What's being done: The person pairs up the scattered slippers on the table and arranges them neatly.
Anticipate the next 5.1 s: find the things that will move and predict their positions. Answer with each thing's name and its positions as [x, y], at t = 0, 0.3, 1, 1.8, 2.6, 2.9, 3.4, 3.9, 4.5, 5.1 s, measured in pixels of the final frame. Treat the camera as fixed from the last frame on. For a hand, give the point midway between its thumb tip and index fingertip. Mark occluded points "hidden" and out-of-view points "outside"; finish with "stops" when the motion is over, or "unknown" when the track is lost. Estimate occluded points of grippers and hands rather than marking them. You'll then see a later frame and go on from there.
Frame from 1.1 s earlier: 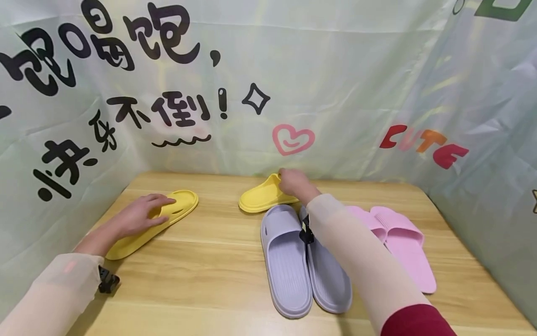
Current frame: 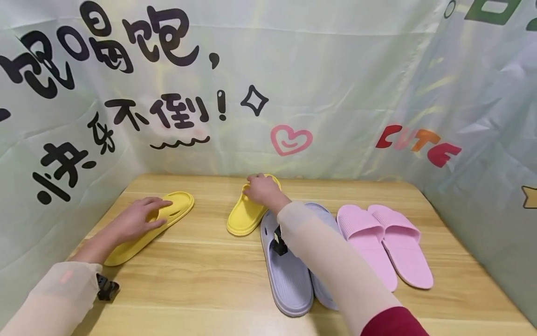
yellow slipper: [151, 228] [151, 228] [151, 228] [148, 229] [149, 226] [153, 224] [156, 227] [164, 229] [174, 232] [186, 235]
yellow slipper: [253, 205] [253, 206] [253, 205] [246, 203] [243, 205] [242, 208] [240, 216] [241, 223] [241, 233] [241, 241]
left hand: [171, 213] [171, 213] [170, 213] [168, 217] [169, 210] [172, 206] [174, 207] [183, 208] [194, 210] [206, 214]
right hand: [250, 186] [245, 187] [248, 187] [238, 184] [233, 185] [231, 188] [228, 194] [229, 203] [229, 213] [229, 221]

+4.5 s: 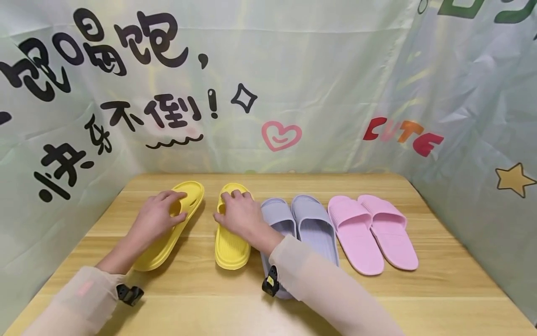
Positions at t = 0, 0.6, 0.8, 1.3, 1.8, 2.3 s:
yellow slipper: [169, 225] [181, 228] [183, 229] [186, 234] [183, 238] [187, 240]
yellow slipper: [234, 225] [234, 233] [233, 235] stops
left hand: [189, 204] [200, 208] [203, 209] [205, 213] [204, 217] [208, 220]
right hand: [222, 206] [223, 214] [221, 216] [221, 219] stops

